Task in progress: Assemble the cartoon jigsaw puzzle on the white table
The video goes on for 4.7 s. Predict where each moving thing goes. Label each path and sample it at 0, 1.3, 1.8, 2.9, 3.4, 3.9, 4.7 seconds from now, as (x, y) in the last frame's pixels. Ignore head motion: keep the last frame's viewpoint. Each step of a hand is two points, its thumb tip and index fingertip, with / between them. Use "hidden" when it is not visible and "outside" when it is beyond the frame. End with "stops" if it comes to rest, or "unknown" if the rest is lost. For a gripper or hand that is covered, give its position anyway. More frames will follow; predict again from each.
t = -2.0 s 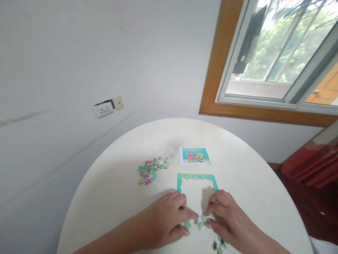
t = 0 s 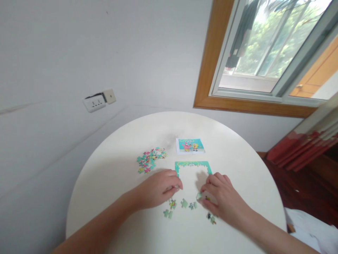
pale green edge puzzle piece: (200, 197) (178, 184) stops
left hand: (177, 188)/(181, 192) (170, 178)/(176, 180) stops
right hand: (202, 201)/(202, 195) (184, 188)/(178, 183) (185, 189)/(179, 188) (187, 193)/(176, 190) (186, 195)/(178, 195) (172, 217)/(168, 211) (198, 179)/(192, 180)

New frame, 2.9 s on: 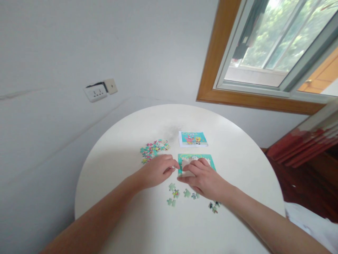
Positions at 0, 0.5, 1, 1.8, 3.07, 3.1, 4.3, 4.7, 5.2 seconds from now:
light green puzzle piece: (171, 202) (171, 202) (171, 201) hidden (222, 160) (222, 160) (223, 167) (216, 173) (216, 173)
right hand: (189, 184)/(178, 181) (189, 185)/(180, 185) (175, 206)/(170, 199) (202, 171)/(195, 172) (225, 164)/(220, 162) (225, 164)/(219, 162) (226, 168)/(222, 167) (220, 175)/(218, 176) (223, 174)/(219, 174)

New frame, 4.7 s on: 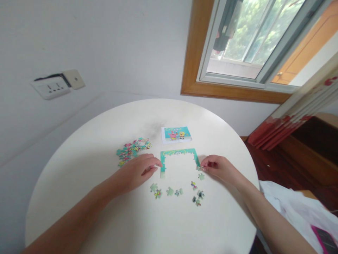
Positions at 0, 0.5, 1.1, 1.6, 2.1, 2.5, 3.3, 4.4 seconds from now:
light green puzzle piece: (199, 168) (199, 167) (198, 168) (198, 170) (199, 169) (207, 155) (207, 153) (205, 156)
left hand: (154, 167)/(159, 168) (155, 167)/(159, 169) (156, 169)/(161, 167) (159, 175)/(163, 169) (159, 174)/(163, 168) (157, 170)/(162, 166) (157, 168)/(161, 166) (149, 189)/(157, 184)
right hand: (203, 169)/(202, 170) (206, 167)/(203, 168) (205, 170)/(203, 170) (207, 171)/(204, 170) (204, 171)/(204, 171) (210, 161)/(208, 162) (211, 156)/(207, 155) (174, 192)/(168, 191)

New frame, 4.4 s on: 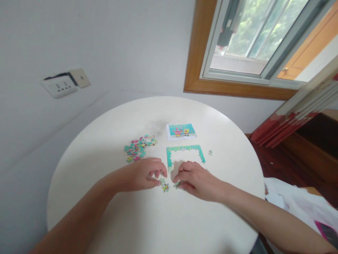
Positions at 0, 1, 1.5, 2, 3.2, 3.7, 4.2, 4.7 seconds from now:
light green puzzle piece: (177, 185) (205, 162) stops
left hand: (157, 182)/(164, 178) (160, 180)/(166, 178) (160, 180)/(165, 178) (161, 179)/(166, 178) (161, 179)/(165, 178) (162, 178)/(165, 178) (163, 176)/(165, 176) (170, 170)/(170, 147)
right hand: (181, 186)/(175, 185) (205, 166)/(204, 163) (207, 166)/(205, 161) (208, 166)/(207, 165) (214, 167)/(207, 165) (213, 166)/(206, 164) (212, 167)/(205, 167) (210, 164)/(203, 151)

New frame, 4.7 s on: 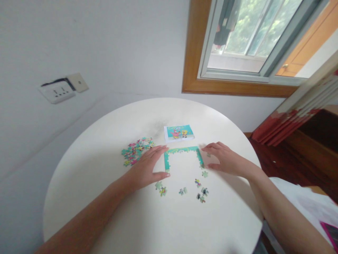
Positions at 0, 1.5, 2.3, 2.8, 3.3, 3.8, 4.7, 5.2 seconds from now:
light green puzzle piece: (158, 186) (158, 186) (158, 186) (158, 186) (160, 185) (163, 189) (171, 189) (175, 189)
yellow and green puzzle piece: (163, 191) (163, 191) (163, 191) (163, 191) (163, 191) (167, 192) (171, 196) (174, 198)
left hand: (168, 173)/(168, 149) (165, 172)/(168, 149) (162, 163)/(165, 146) (159, 187)/(163, 181) (157, 186)/(163, 189) (161, 193)/(165, 193) (183, 194)/(186, 194) (176, 178)/(181, 175)
right hand: (209, 166)/(202, 153) (208, 167)/(202, 160) (204, 164)/(198, 160) (192, 172)/(186, 176) (212, 196)/(196, 183) (208, 187)/(204, 190) (213, 177)/(205, 182) (214, 181)/(205, 184)

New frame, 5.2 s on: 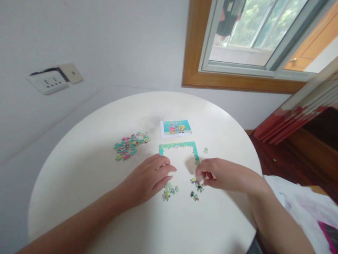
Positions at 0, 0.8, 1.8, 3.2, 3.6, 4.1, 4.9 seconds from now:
light green puzzle piece: (199, 170) (199, 170) (199, 170) (199, 170) (199, 170) (200, 169) (211, 152)
left hand: (168, 175)/(175, 172) (159, 167)/(161, 144) (159, 169)/(161, 144) (159, 168)/(160, 143) (159, 167)/(160, 143) (158, 168)/(161, 143) (158, 166)/(163, 145)
right hand: (209, 179)/(199, 182) (206, 172)/(202, 165) (207, 162)/(204, 164) (199, 147)/(196, 151) (204, 153)/(197, 150) (207, 171)/(201, 173) (217, 155)/(212, 153)

